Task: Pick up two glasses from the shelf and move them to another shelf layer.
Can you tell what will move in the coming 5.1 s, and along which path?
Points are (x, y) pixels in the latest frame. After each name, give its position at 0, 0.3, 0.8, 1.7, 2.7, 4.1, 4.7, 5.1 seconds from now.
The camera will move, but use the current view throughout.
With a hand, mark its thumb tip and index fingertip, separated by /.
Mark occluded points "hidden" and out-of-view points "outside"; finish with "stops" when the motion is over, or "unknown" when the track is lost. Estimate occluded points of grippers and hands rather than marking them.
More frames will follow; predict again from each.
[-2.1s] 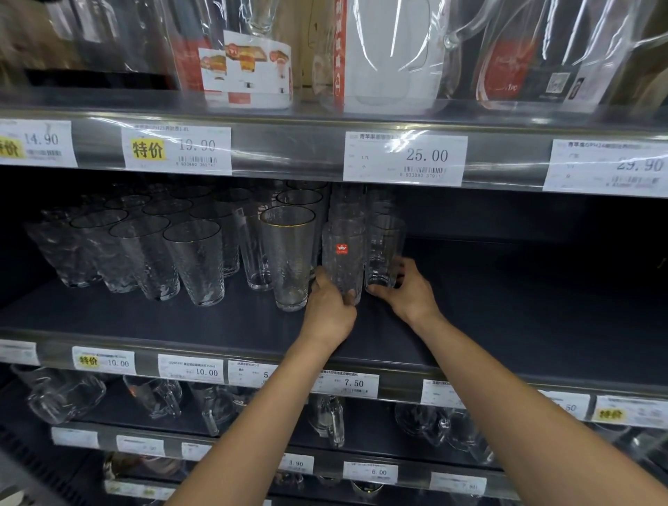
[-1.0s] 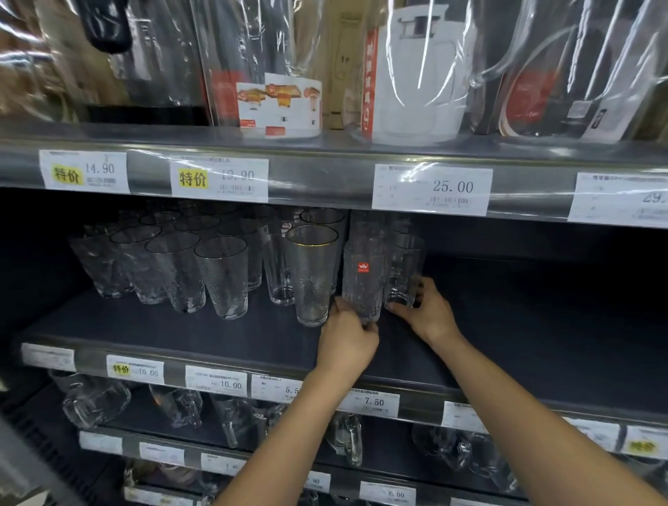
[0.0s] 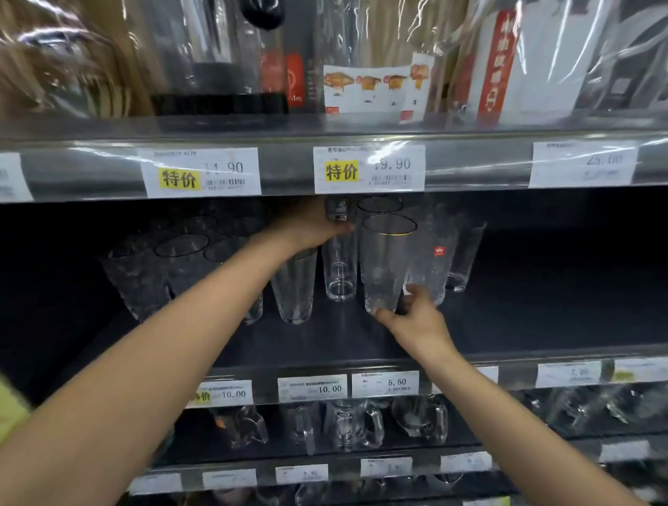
left hand: (356, 226)/(347, 194) (363, 234)/(349, 196) (342, 239)/(339, 212) (345, 251)/(341, 210) (346, 254)/(341, 210) (346, 256)/(338, 213) (244, 211)/(250, 202) (233, 250)/(244, 222)
right hand: (375, 305)/(396, 290) (372, 301)/(394, 283) (374, 305)/(395, 277) (376, 303)/(400, 273) (372, 305)/(393, 276) (375, 305)/(394, 275) (361, 310)/(357, 313) (277, 237)/(278, 227)

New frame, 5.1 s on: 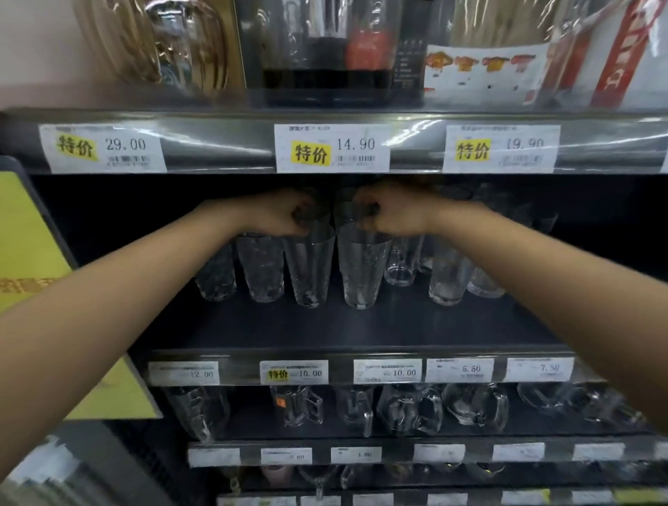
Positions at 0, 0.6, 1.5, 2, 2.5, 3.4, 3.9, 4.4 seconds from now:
left hand: (305, 233)/(311, 205) (312, 238)/(311, 235) (315, 230)/(312, 227) (201, 213)/(224, 203) (216, 228)/(213, 226) (217, 233)/(221, 229) stops
right hand: (360, 219)/(356, 211) (357, 237)/(360, 234) (361, 233)/(361, 229) (265, 213)/(264, 211) (250, 233)/(260, 226) (248, 234)/(255, 228) (248, 233)/(257, 228) (250, 234)/(262, 229)

